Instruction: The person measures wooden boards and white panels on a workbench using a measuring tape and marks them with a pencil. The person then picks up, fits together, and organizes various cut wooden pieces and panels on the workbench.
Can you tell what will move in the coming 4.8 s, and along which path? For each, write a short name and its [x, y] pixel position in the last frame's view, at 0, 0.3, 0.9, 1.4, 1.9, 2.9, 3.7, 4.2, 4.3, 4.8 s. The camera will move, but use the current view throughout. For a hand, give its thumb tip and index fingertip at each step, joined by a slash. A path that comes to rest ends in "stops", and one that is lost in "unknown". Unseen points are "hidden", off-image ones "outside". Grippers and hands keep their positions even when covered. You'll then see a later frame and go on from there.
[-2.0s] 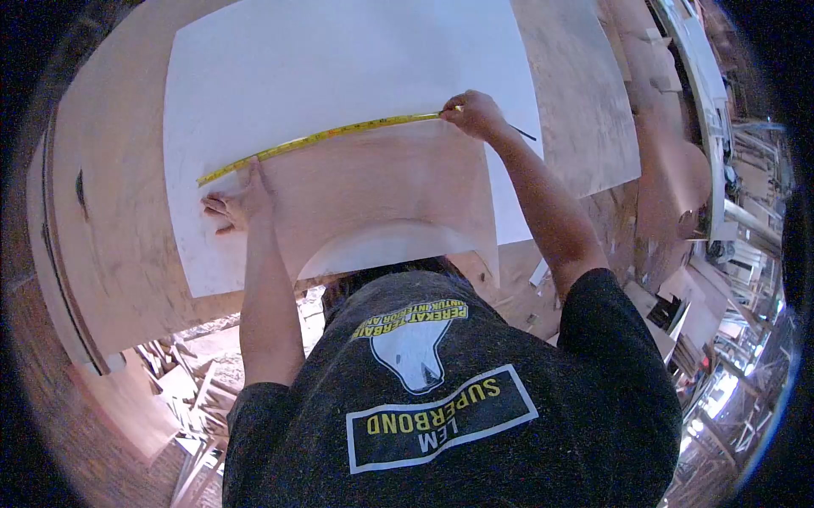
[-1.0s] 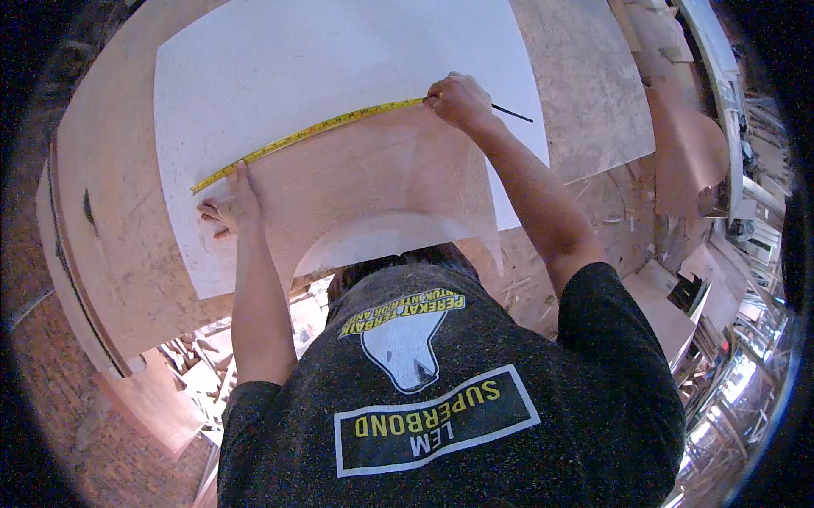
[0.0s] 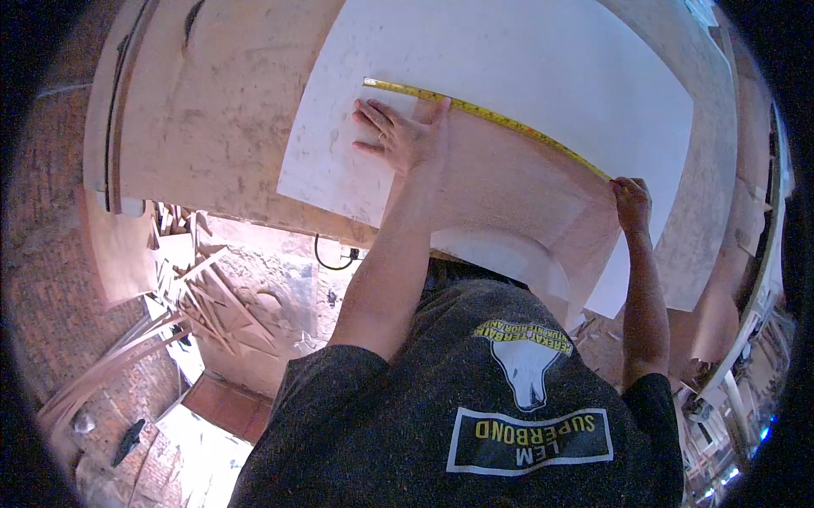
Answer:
yellow tape measure: [616, 182] [615, 182] [617, 184] [618, 184] [619, 187] [630, 199] [659, 240] [671, 260] stops
plywood piece with arch cutout: [509, 184] [509, 184] [509, 184] [509, 184] [509, 184] [509, 184] [511, 181] [565, 187] [590, 188] [714, 189]
right hand: [615, 185]/[617, 182] [616, 184]/[617, 181] [616, 187]/[614, 183] [616, 184]/[616, 181] [615, 185]/[616, 183] [630, 198]/[633, 198] [665, 243]/[673, 243] [620, 290]/[616, 286] [636, 279]/[628, 280] [705, 251]/[698, 243]

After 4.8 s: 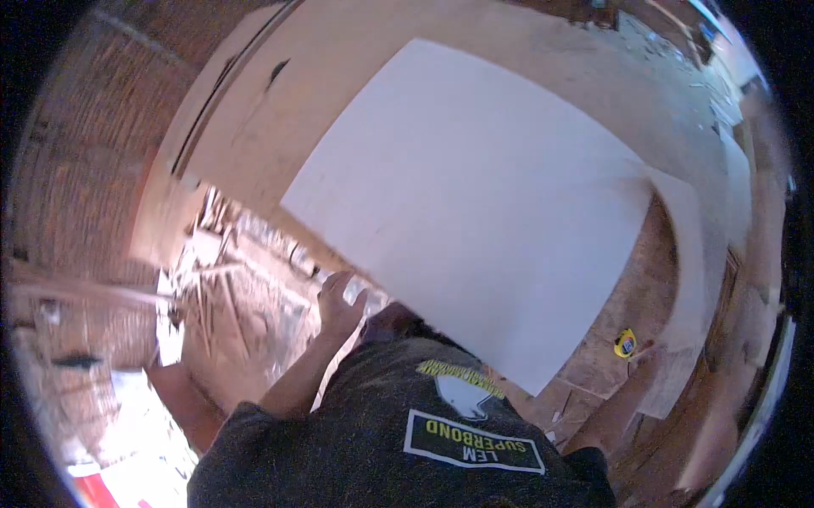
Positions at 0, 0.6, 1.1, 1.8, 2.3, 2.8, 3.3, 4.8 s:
large white panel: [477, 197] [477, 203] [477, 185] [417, 255] [390, 271] [277, 237] [236, 209] [219, 183]
left hand: [366, 292]/[354, 272] [284, 227]/[272, 218] [296, 198]/[286, 188] [244, 278]/[259, 272] [246, 309]/[255, 298] [181, 289]/[188, 282] [163, 253]/[169, 248] [173, 219]/[185, 221]
right hand: [664, 327]/[657, 322] [535, 380]/[536, 375] [504, 344]/[499, 335] [433, 427]/[428, 410] [446, 438]/[440, 429] [319, 382]/[325, 377] [240, 306]/[246, 305] [236, 287]/[249, 290]

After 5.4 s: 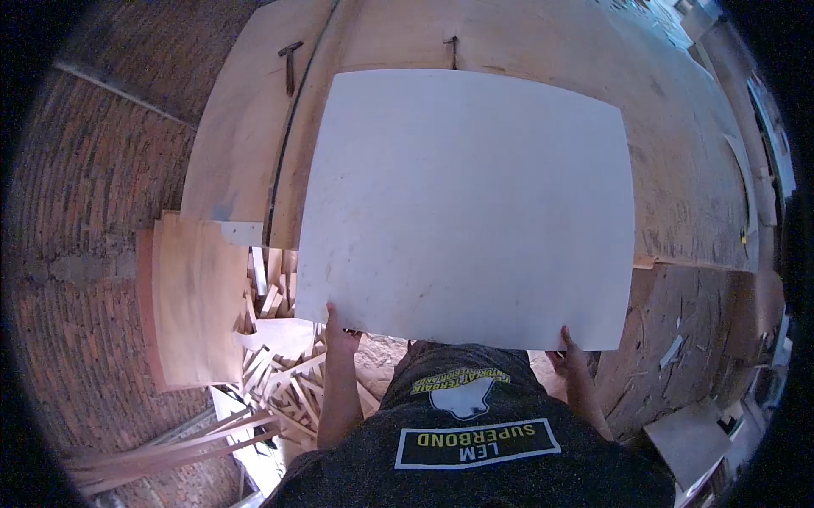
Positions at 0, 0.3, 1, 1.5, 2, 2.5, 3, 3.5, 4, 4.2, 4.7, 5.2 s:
large white panel: [468, 203] [484, 195] [491, 178] [500, 172] [456, 212] [374, 313] [374, 313] [462, 202] [498, 164] [502, 156] [503, 141] [513, 127]
left hand: [328, 303]/[343, 303] [328, 296]/[343, 297] [331, 286]/[344, 288] [329, 275]/[343, 277] [322, 275]/[334, 276] [381, 415]/[379, 418] [368, 417]/[366, 419] [396, 320]/[365, 273] [393, 300]/[368, 255] [395, 298]/[370, 249] [393, 281]/[373, 229] [393, 259]/[375, 209]
right hand: [561, 335]/[564, 329] [570, 322]/[568, 325] [568, 317]/[568, 316] [572, 305]/[567, 307] [567, 302]/[563, 306] [569, 330]/[558, 345] [509, 315]/[519, 308] [529, 327]/[545, 293] [538, 315]/[548, 283] [540, 310]/[548, 279] [546, 287]/[551, 258] [549, 267]/[555, 236]

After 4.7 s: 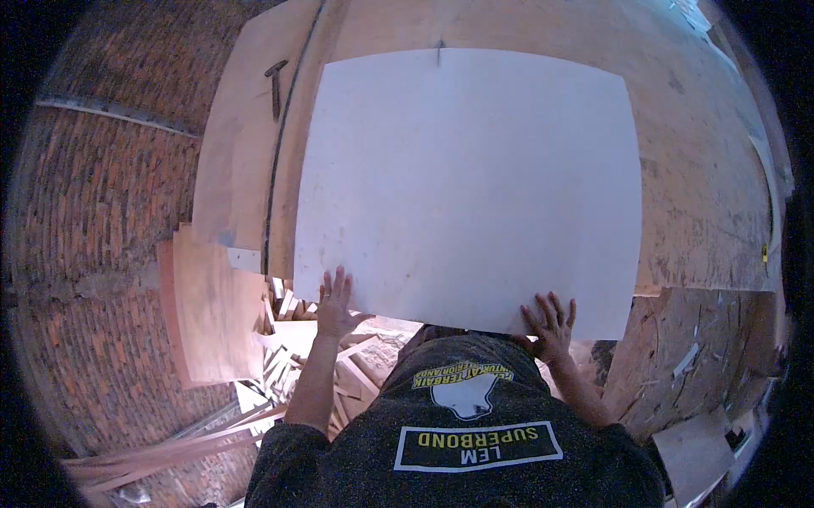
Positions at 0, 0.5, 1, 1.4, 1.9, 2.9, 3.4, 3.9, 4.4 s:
large white panel: [471, 188] [486, 167] [487, 150] [479, 138] [476, 115] [466, 88] [444, 76] [463, 69] [468, 57]
left hand: [372, 319]/[349, 273] [371, 299]/[352, 254] [373, 281]/[351, 235] [373, 266]/[351, 220] [374, 241]/[354, 196] [380, 202]/[360, 160] [376, 201]/[359, 160] [377, 197]/[360, 154] [378, 179]/[362, 137]
right hand: [518, 334]/[526, 306] [524, 315]/[532, 285] [527, 297]/[536, 263] [526, 278]/[536, 245] [533, 249]/[538, 216] [537, 209]/[540, 174] [526, 211]/[531, 168] [526, 201]/[530, 159] [524, 177]/[531, 140]

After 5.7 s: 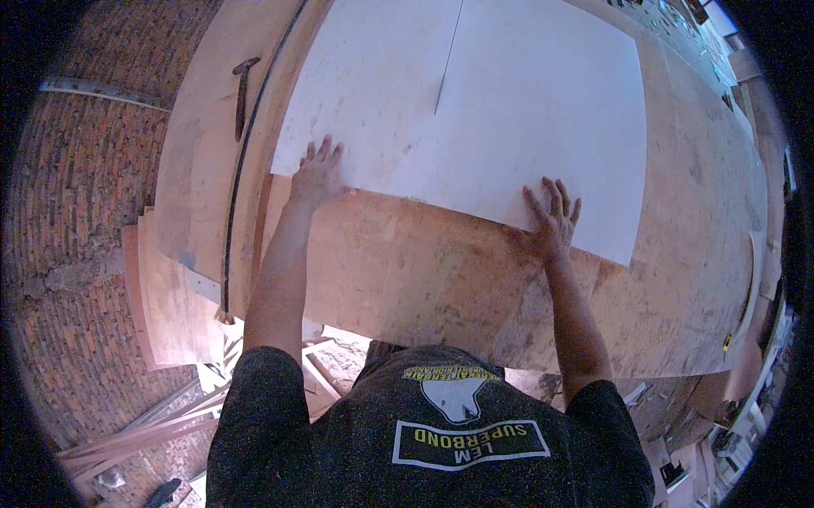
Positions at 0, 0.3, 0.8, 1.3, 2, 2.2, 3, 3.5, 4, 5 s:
large white panel: [483, 102] [484, 90] [488, 75] [491, 73] [506, 74] [508, 74] [536, 98] [546, 95] [545, 99] [552, 92]
narrow white panel: hidden hidden hidden hidden hidden hidden [390, 28] [397, 15] [400, 14] outside
left hand: [351, 193]/[338, 143] [354, 177]/[342, 128] [361, 155]/[348, 109] [364, 138]/[354, 92] [363, 126]/[357, 81] [372, 121]/[359, 75] [364, 106]/[354, 64] [420, 56]/[388, 26] [442, 66]/[412, 28] outside
right hand: [512, 225]/[530, 187] [514, 211]/[534, 172] [528, 185]/[537, 149] [528, 172]/[540, 132] [537, 149]/[542, 115] [535, 149]/[543, 112] [519, 187]/[531, 147] [538, 188]/[561, 154] stops

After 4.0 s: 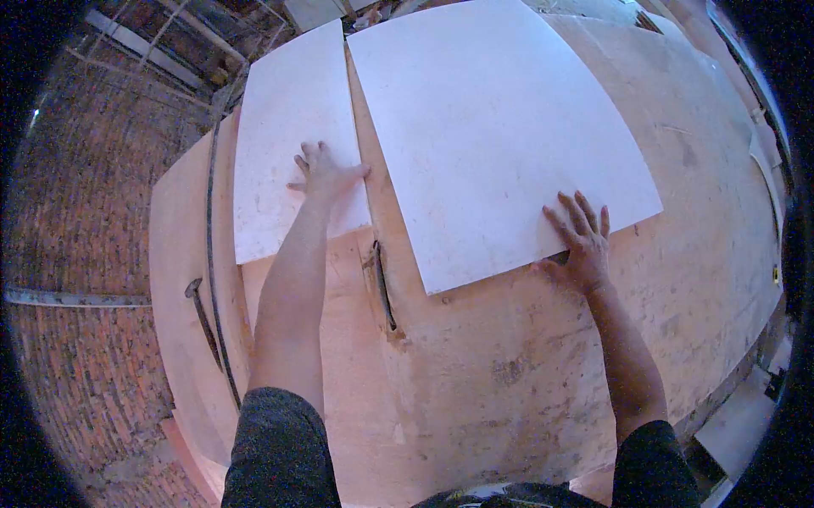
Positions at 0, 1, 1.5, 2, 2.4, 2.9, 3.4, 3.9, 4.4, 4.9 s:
large white panel: [496, 142] [500, 129] [491, 111] [489, 80] stops
narrow white panel: [295, 137] [212, 135] [209, 334] outside outside outside [704, 452] [774, 337] [764, 334] [757, 287]
left hand: [367, 173]/[317, 145] [181, 160]/[172, 157] [222, 462]/[194, 452] outside outside outside outside [749, 382]/[762, 355] [747, 371]/[758, 341] [730, 370]/[720, 367]
right hand: [540, 265]/[549, 209] [540, 258]/[551, 202] [539, 243]/[549, 192] outside/[407, 484] outside outside [707, 459]/[699, 444] [715, 459]/[717, 428] [740, 395]/[732, 390] [755, 368]/[745, 366]

